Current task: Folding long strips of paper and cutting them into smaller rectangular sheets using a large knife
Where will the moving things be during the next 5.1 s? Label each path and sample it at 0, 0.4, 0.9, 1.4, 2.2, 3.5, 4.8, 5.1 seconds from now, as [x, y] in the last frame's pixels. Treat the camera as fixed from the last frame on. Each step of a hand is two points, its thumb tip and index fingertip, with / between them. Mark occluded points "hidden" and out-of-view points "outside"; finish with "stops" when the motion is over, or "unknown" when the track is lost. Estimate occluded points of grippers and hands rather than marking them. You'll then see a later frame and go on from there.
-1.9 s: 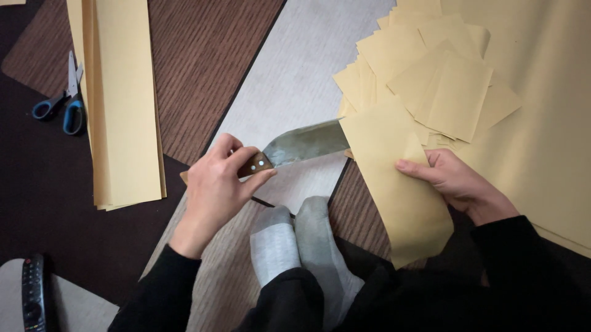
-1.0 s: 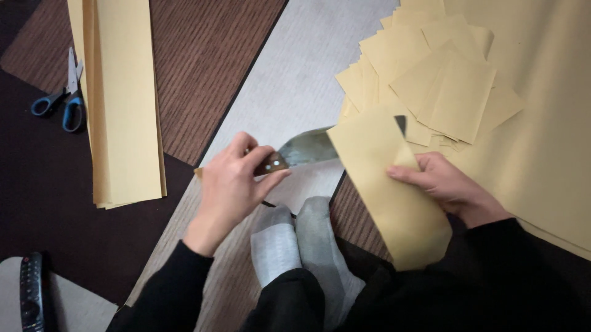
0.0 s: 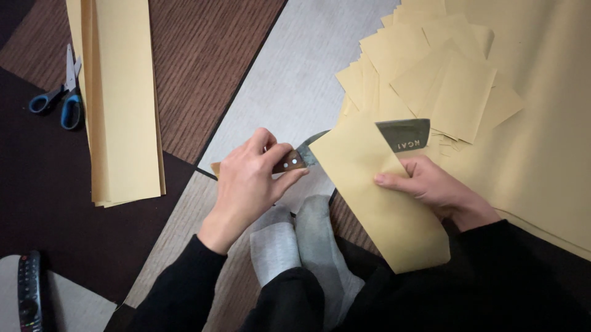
large knife with wooden handle: [312, 151] [295, 151] [318, 150] [310, 152] [220, 124] [199, 128] stops
yellow paper strip: [381, 194] [396, 192] [381, 198] [391, 200] [370, 161] [281, 133] [297, 146] [297, 146]
left hand: [302, 173]/[290, 154] [278, 174]/[266, 154] [302, 176]/[290, 157] [294, 178]/[281, 158] [218, 151]/[195, 144] [230, 108]/[249, 111] [330, 178]/[316, 134] [309, 162]/[299, 130]
right hand: [368, 181]/[373, 188] [393, 180]/[396, 188] [369, 189]/[376, 196] [380, 191]/[390, 200] [352, 136]/[367, 135] [335, 165]/[334, 140] [336, 133]/[331, 148] [329, 143]/[330, 151]

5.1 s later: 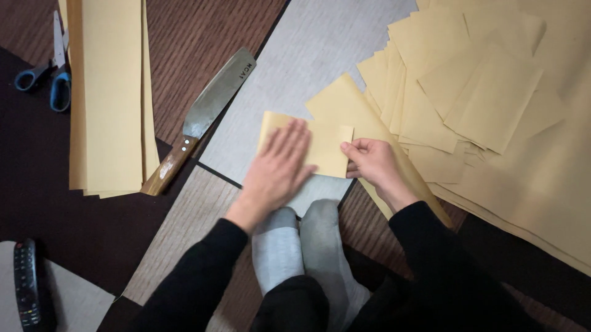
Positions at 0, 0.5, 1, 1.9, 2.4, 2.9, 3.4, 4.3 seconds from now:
left hand: [320, 168]/[311, 130] [277, 159]/[275, 128] [276, 158]/[276, 128] [276, 159]/[274, 129] [276, 157]/[274, 129] [275, 165]/[272, 133] [268, 196]/[269, 167] [272, 199]/[270, 169]
right hand: [342, 144]/[343, 151] [344, 143]/[344, 150] [343, 144]/[344, 151] [343, 145]/[346, 153] [280, 149]/[272, 128] [281, 145]/[272, 127] [283, 149]/[273, 126] [274, 139]/[264, 116]

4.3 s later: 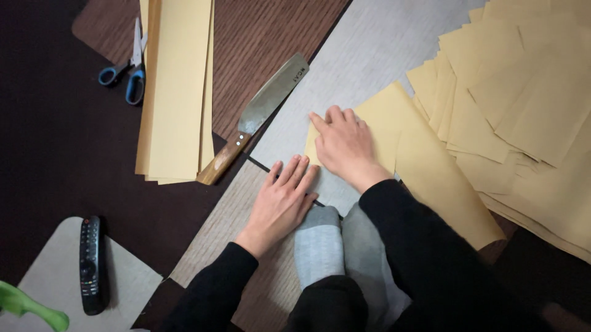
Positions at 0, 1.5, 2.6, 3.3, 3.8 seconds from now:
large knife with wooden handle: [255, 116] [255, 116] [255, 116] [252, 122] [319, 144]
yellow paper strip: [353, 146] [448, 160] [428, 169] [443, 172] [470, 176]
left hand: [317, 196]/[317, 167] [404, 93]/[388, 92] [330, 118]/[321, 112] [240, 149]/[229, 125] [297, 167]/[283, 144]
right hand: [320, 140]/[313, 118] [431, 134]/[436, 135] [425, 175]/[421, 170] [445, 182]/[432, 171] [470, 185]/[460, 179]

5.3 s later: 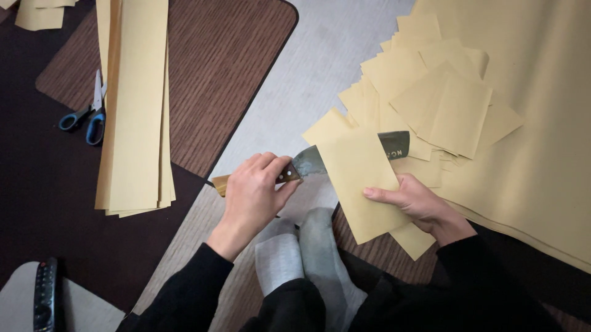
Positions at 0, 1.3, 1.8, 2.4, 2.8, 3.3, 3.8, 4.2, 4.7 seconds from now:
large knife with wooden handle: [312, 162] [300, 163] [321, 167] [310, 167] [320, 169] [317, 169] [320, 170] [291, 161] [239, 141]
yellow paper strip: [364, 184] [393, 190] [374, 196] [391, 198] [375, 204] [385, 207] [380, 213] [383, 211] [412, 166]
left hand: [295, 182]/[289, 163] [281, 184]/[276, 163] [306, 188]/[302, 166] [291, 189]/[287, 167] [303, 189]/[300, 167] [298, 190]/[295, 168] [300, 190]/[298, 167] [274, 182]/[268, 162] [233, 162]/[211, 132]
right hand: [360, 192]/[363, 194] [389, 196]/[395, 200] [367, 203]/[373, 206] [389, 209]/[396, 212] [368, 217]/[378, 219] [384, 221]/[394, 222] [375, 227]/[385, 229] [377, 226]/[389, 228] [408, 175]/[413, 176]

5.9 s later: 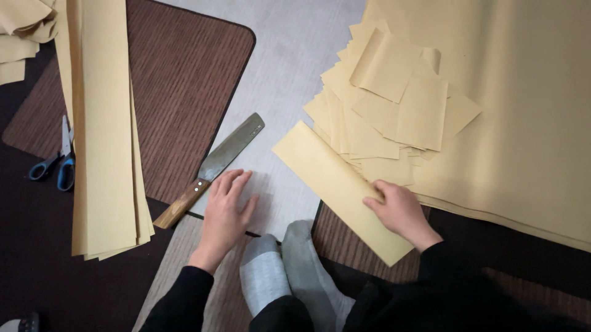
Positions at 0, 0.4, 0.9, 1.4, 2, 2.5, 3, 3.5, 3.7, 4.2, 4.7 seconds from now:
yellow paper strip: [345, 191] [319, 171] [254, 174] [274, 176] [278, 183] [279, 183] [280, 183] [280, 183] [280, 184] [295, 189] [294, 189]
left hand: [257, 197]/[250, 173] [270, 173]/[271, 169] [193, 162]/[198, 163] [282, 191]/[286, 161] [303, 208]/[297, 181] [254, 197]/[248, 171] [255, 196]/[251, 173] [254, 197]/[250, 173] [255, 197]/[251, 173] [268, 202]/[265, 178] [271, 203]/[269, 180]
right hand: [364, 202]/[369, 192] [345, 180]/[343, 172] [334, 197]/[333, 195] [314, 175]/[315, 179] [305, 175]/[309, 180] [310, 174]/[313, 181] [310, 175]/[314, 181] [310, 175]/[313, 181] [311, 174]/[314, 180] [328, 180]/[331, 185] [290, 183]/[289, 175]

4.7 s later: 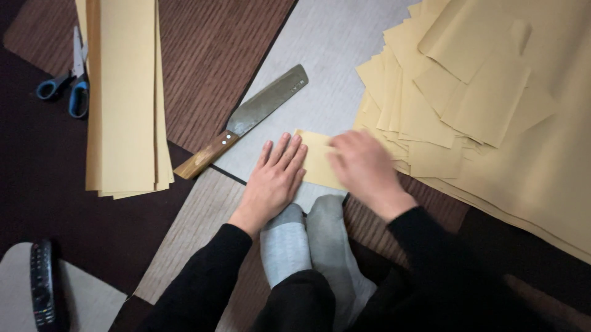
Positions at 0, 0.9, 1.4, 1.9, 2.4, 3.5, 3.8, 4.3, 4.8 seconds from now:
large knife with wooden handle: [243, 120] [243, 120] [243, 120] [243, 120] [243, 120] [243, 120] [241, 120] [273, 134] [287, 154]
yellow paper strip: [332, 161] [334, 161] [336, 161] [335, 159] [332, 163] [375, 183] [397, 181] [413, 172] [421, 169]
left hand: [304, 171]/[306, 147] [301, 200]/[302, 169] [300, 204]/[300, 175] [301, 204]/[299, 174] [297, 194]/[296, 170] [276, 149]/[269, 133] [227, 158]/[210, 128] [257, 165]/[236, 149] [260, 182]/[247, 163]
right hand: [330, 154]/[330, 145] [312, 160]/[304, 142] [307, 170]/[294, 151] [307, 148]/[297, 130] [336, 156]/[341, 144] [375, 192]/[378, 198] [403, 187]/[394, 192] [415, 179]/[408, 183] [424, 174]/[416, 180]

